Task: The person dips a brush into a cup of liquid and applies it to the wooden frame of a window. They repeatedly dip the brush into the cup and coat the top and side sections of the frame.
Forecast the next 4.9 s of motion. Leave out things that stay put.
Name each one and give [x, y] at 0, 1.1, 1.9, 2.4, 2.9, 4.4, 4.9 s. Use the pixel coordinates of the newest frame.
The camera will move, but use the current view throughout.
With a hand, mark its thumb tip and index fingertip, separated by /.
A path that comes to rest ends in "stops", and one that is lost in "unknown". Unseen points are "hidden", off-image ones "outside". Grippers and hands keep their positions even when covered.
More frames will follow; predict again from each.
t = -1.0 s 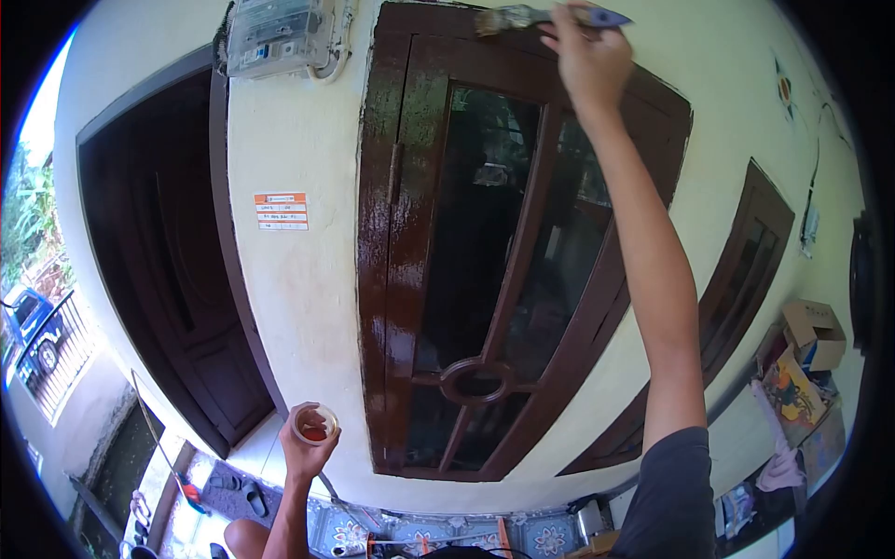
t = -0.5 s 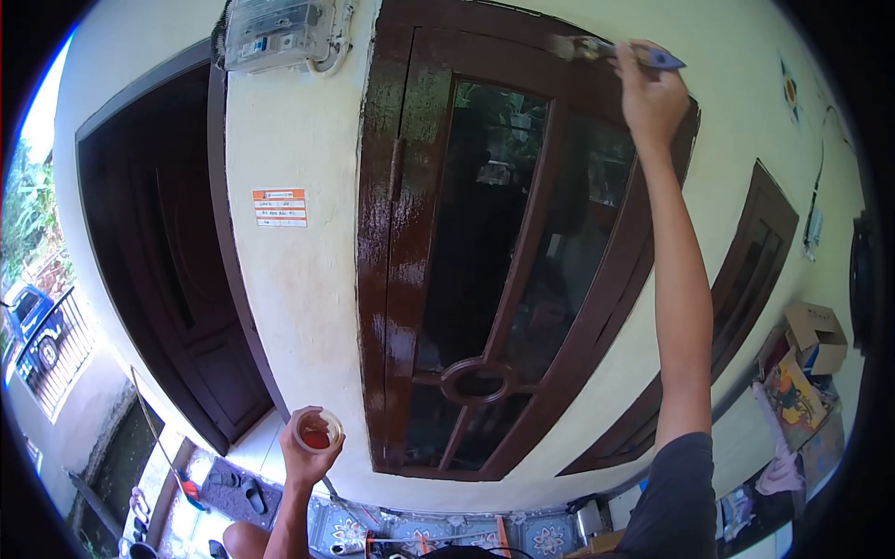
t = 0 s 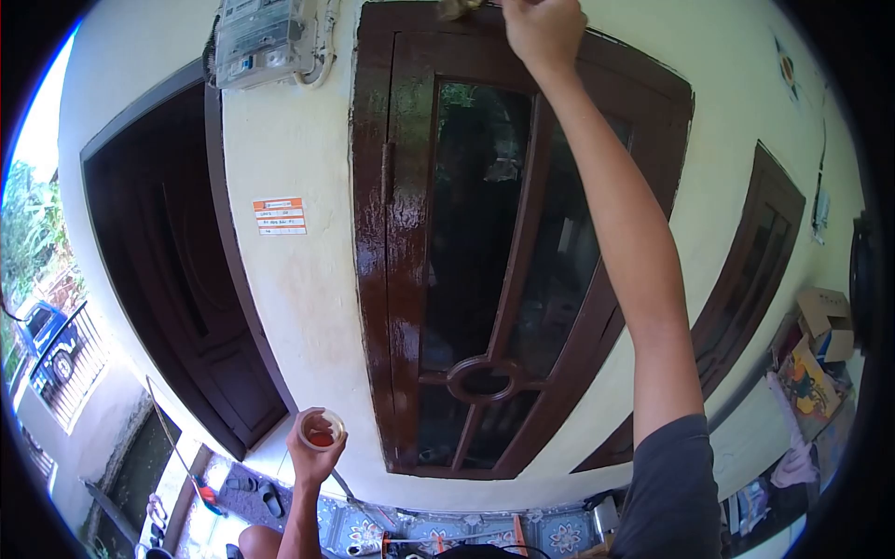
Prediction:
paintbrush with purple handle: [478, 3] outside [625, 30] [552, 17] [581, 20] outside [463, 40]
small plastic cup of varnish: [320, 430] [329, 442] [332, 453] [335, 445] [329, 447] stops
left hand: [343, 434]/[323, 413] [354, 445]/[332, 425] [355, 455]/[333, 436] [358, 448]/[337, 428] [353, 451]/[332, 432] stops
right hand: outside outside [622, 23]/[631, 27] [568, 8]/[577, 13] [591, 12]/[598, 14] outside [474, 59]/[456, 49]

